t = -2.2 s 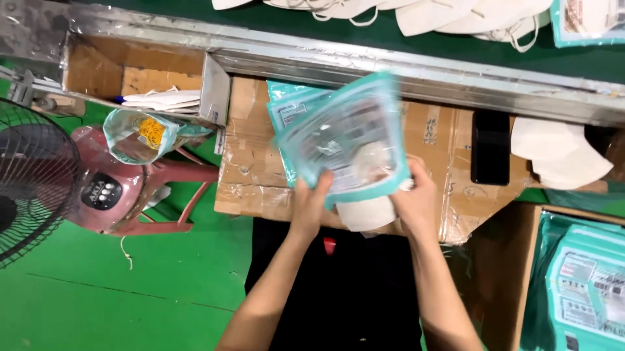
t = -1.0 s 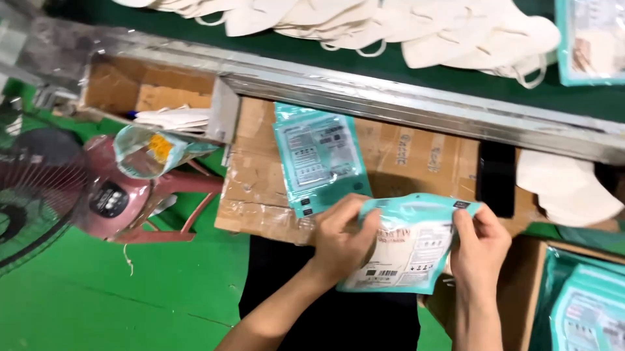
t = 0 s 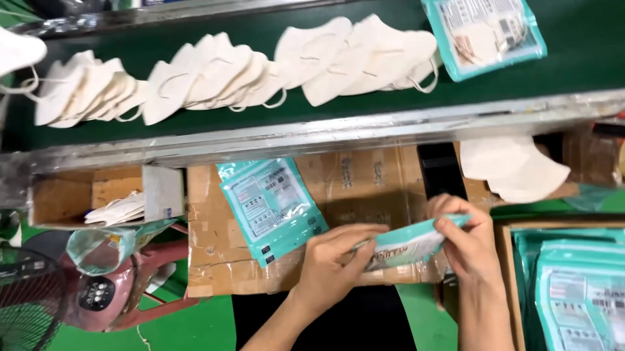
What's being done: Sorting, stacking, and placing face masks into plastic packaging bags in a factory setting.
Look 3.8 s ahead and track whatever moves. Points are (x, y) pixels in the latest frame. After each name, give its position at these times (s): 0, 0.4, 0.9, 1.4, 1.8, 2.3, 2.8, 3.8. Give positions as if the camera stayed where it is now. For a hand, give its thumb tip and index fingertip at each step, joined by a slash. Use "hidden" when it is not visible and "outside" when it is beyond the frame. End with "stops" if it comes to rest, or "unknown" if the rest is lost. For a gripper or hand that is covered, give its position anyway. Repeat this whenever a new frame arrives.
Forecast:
stack of white face masks: (405, 253) (417, 246) hidden hidden hidden hidden hidden hidden
bunch of empty teal bags: (271, 210) (271, 210) (275, 207) (263, 214) (273, 229) outside (304, 8) hidden
stack of white face masks: (356, 59) (356, 59) (356, 59) (356, 59) (356, 59) (494, 52) (497, 57) (394, 224)
left hand: (374, 242)/(379, 230) (398, 237)/(399, 228) (261, 231)/(236, 216) (237, 241)/(225, 227) (227, 236)/(227, 212) outside (282, 12)/(280, 3) (356, 232)/(369, 201)
right hand: (433, 224)/(439, 230) (433, 225)/(438, 225) (442, 179)/(435, 170) (296, 241)/(299, 209) (352, 200)/(349, 174) (487, 18)/outside (507, 45)/(530, 10) (391, 242)/(433, 177)

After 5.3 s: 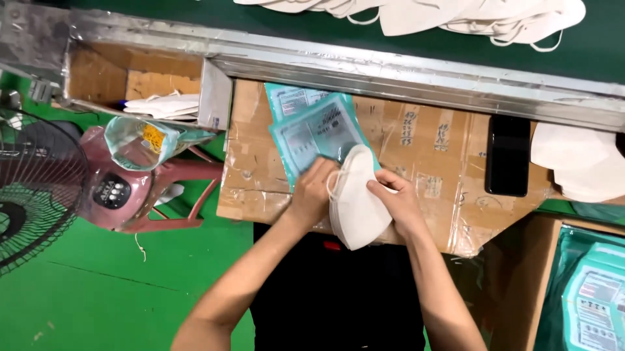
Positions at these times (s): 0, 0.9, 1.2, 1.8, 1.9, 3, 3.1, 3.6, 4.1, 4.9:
stack of white face masks: (357, 198) (380, 183) (396, 179) (413, 228) (408, 226) hidden hidden hidden hidden hidden
teal plastic packaging bag: (318, 139) (348, 134) (393, 168) (415, 219) (411, 214) hidden hidden hidden hidden hidden
stack of white face masks: (478, 18) (478, 18) (478, 18) hidden hidden outside (525, 7) (422, 181) (414, 190) (408, 188)
left hand: (338, 181)/(339, 177) (368, 186)/(362, 174) (423, 265)/(426, 252) (373, 199)/(370, 191) (376, 203)/(371, 189) outside (544, 28)/(585, 4) (399, 206)/(398, 153) (399, 218)/(402, 163) (394, 200)/(381, 149)
right hand: (369, 185)/(367, 179) (394, 198)/(386, 198) (421, 198)/(428, 180) (463, 188)/(471, 192) (461, 182)/(463, 190) (566, 173)/(567, 158) (590, 160)/(611, 139) (411, 216)/(457, 150) (406, 219)/(474, 147) (419, 213)/(430, 168)

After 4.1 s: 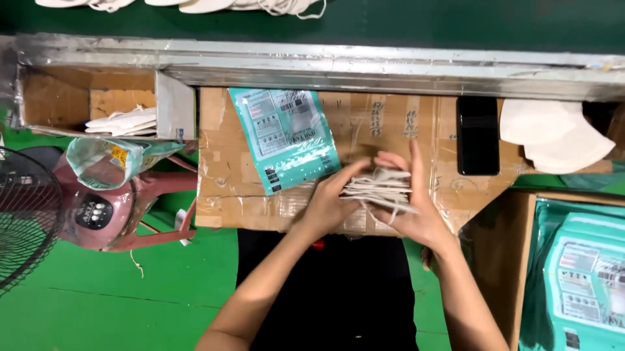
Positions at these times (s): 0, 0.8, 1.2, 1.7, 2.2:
stack of white face masks: (379, 187) (376, 186) (354, 170) (342, 198) (358, 185)
teal plastic packaging bag: (285, 138) (285, 138) (280, 140) (298, 138) (312, 133)
left hand: (367, 216)/(363, 163) (361, 198)/(342, 152) (286, 168)/(292, 159) (306, 175)/(304, 166) (331, 181)/(325, 171)
right hand: (371, 215)/(418, 139) (382, 208)/(389, 164) (375, 158)/(371, 150) (338, 185)/(344, 177) (373, 181)/(378, 169)

